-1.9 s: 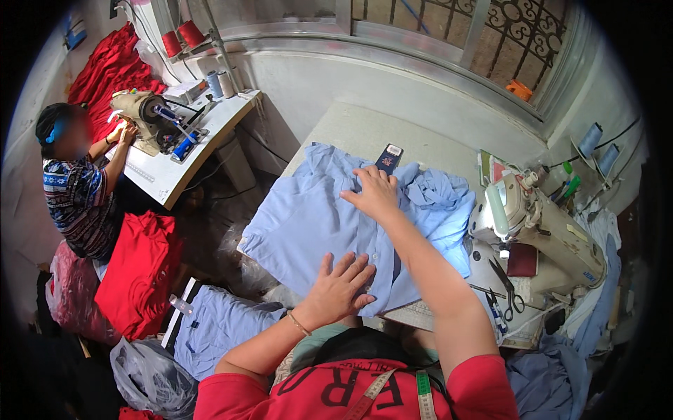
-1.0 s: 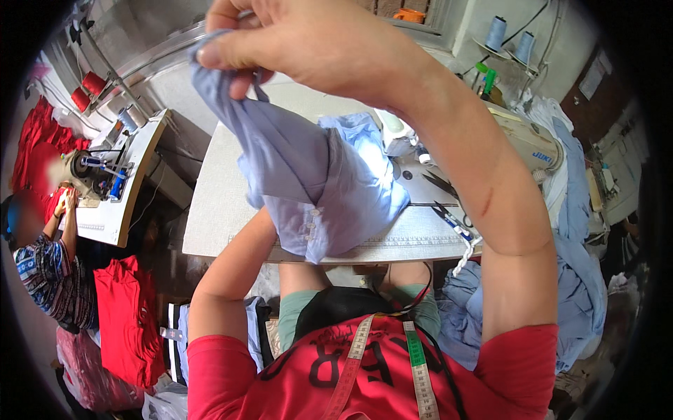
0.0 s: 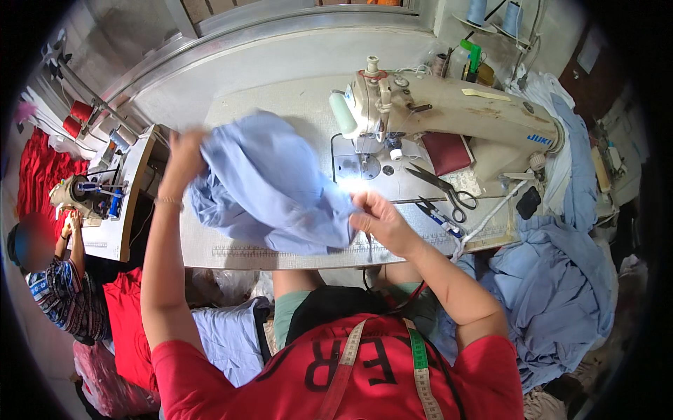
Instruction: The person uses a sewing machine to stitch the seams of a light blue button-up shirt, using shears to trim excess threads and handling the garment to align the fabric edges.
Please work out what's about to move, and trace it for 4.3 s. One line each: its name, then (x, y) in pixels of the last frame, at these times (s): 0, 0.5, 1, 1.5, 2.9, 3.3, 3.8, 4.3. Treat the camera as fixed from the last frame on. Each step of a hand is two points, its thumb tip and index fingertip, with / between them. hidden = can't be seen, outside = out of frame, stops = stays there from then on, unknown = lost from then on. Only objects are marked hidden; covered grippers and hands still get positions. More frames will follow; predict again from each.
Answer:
light blue button-up shirt: (268, 187) (256, 172) (239, 184) (233, 189) (269, 201) (267, 196) stops
left hand: (205, 149)/(206, 126) (297, 219)/(294, 218) (247, 242)/(239, 222) (234, 205)/(222, 203) (363, 180)/(356, 175) (333, 151)/(327, 143) (358, 183)/(360, 179) (327, 155)/(327, 144)
right hand: (350, 216)/(351, 211) (323, 247)/(331, 236) (283, 236)/(287, 226) (291, 209)/(301, 198) (359, 243)/(350, 237) (358, 236)/(349, 228) (358, 239)/(350, 230) (377, 174)/(380, 164)

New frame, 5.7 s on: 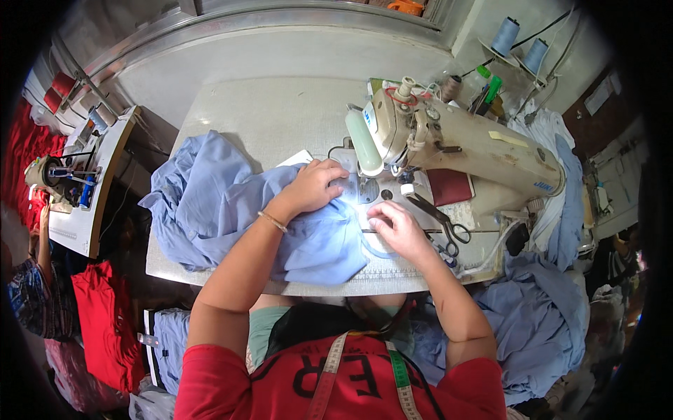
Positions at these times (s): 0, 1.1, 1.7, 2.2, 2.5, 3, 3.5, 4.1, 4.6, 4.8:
light blue button-up shirt: (247, 210) (258, 201) (260, 194) (259, 194) (256, 197) (257, 194) stops
left hand: (341, 189)/(343, 175) (356, 176)/(361, 168) (368, 170)/(367, 154) (364, 171)/(367, 158) (350, 168)/(359, 158) (358, 228)/(360, 206) (357, 227)/(356, 197) (359, 221)/(356, 192) (359, 223)/(360, 196) (359, 223)/(360, 196)
right hand: (374, 220)/(374, 213) (363, 231)/(367, 219) (362, 226)/(363, 209) (362, 223)/(364, 209) (365, 222)/(364, 205) (375, 213)/(371, 203) (369, 217)/(366, 204) (371, 211)/(368, 197) stops

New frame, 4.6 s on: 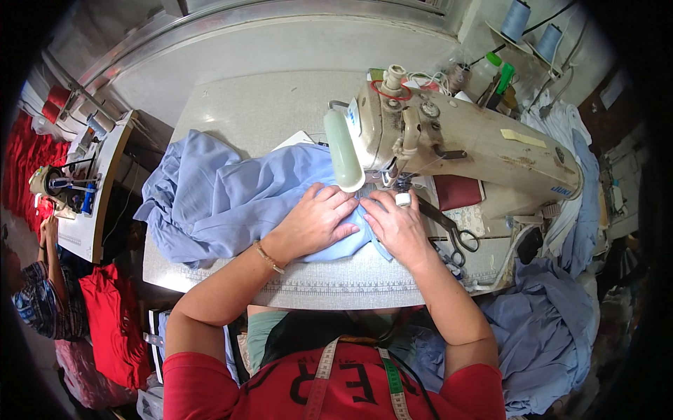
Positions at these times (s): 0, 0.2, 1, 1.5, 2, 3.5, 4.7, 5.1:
light blue button-up shirt: (244, 198) (243, 198) (245, 199) (247, 203) (242, 202) (254, 213) (262, 212) (262, 213)
left hand: (354, 230)/(355, 201) (354, 230)/(355, 201) (355, 229)/(356, 202) (326, 231)/(324, 227) (319, 233)/(316, 211) (319, 260)/(319, 250) (349, 275)/(354, 265) (350, 274)/(357, 264)
right hand: (367, 217)/(364, 201) (367, 217)/(364, 201) (373, 216)/(368, 199) (370, 255)/(375, 224) (352, 227)/(369, 192) (355, 261)/(365, 224) (391, 248)/(384, 233) (377, 261)/(373, 247)

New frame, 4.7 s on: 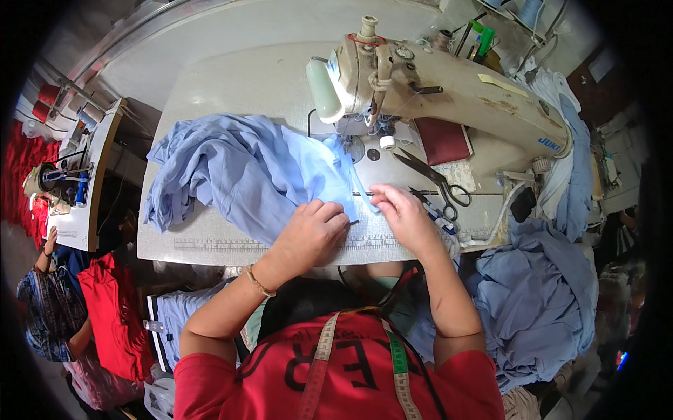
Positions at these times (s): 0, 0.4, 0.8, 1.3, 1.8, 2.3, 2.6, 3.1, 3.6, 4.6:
left hand: (342, 232)/(347, 221) (343, 231)/(349, 220) (341, 232)/(348, 220) (344, 213)/(350, 202) (353, 209)/(351, 203) (360, 211)/(355, 207) (359, 208)/(356, 204) (362, 190)/(364, 192) (359, 201)/(357, 202) (359, 216)/(362, 207)
right hand: (383, 204)/(375, 189) (369, 217)/(364, 203) (364, 219)/(363, 212) (372, 222)/(367, 217) (377, 217)/(371, 210) (367, 213)/(371, 194) (366, 208)/(368, 190) (371, 191)/(366, 187) (366, 196)/(371, 187) (368, 218)/(367, 180)

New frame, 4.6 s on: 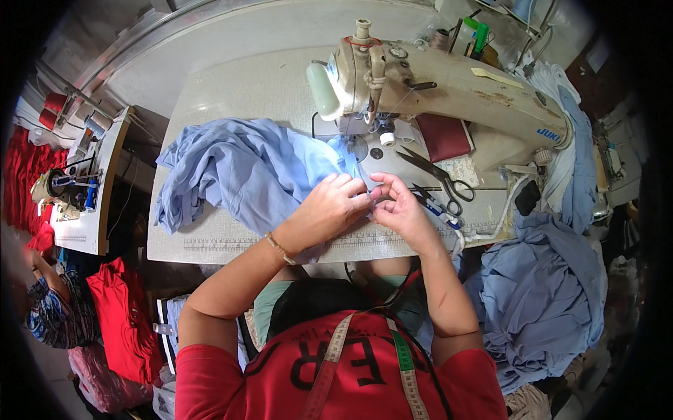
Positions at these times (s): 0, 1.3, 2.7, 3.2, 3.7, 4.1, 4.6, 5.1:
left hand: (363, 213)/(366, 205) (364, 216)/(361, 210) (369, 212)/(367, 225) (374, 216)/(372, 224) (354, 225)/(352, 216) (348, 232)/(349, 226) (350, 214)/(348, 210) (351, 209)/(350, 202)
right hand: (373, 215)/(370, 178) (374, 210)/(378, 171) (376, 209)/(381, 181) (373, 209)/(375, 185) (376, 219)/(370, 200) (372, 215)/(371, 208) (370, 218)/(373, 214) (371, 217)/(375, 212)

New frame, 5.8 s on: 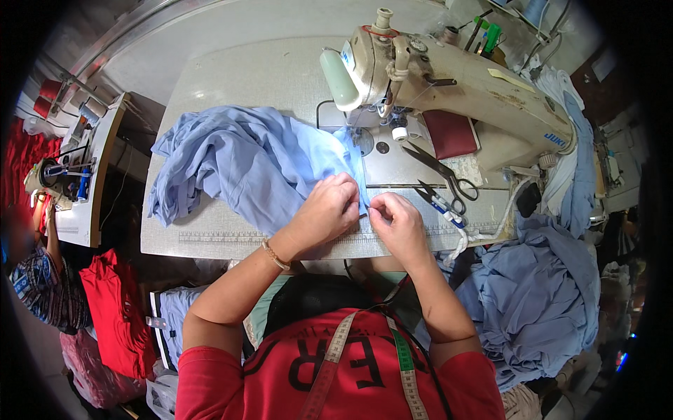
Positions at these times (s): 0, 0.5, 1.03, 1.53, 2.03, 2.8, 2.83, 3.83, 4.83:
left hand: (353, 206)/(350, 201) (360, 211)/(356, 207) (364, 205)/(361, 211) (363, 213)/(361, 207) (367, 206)/(360, 204) (368, 204)/(362, 202) (368, 204)/(361, 202) (352, 223)/(355, 215) (355, 220)/(368, 211)

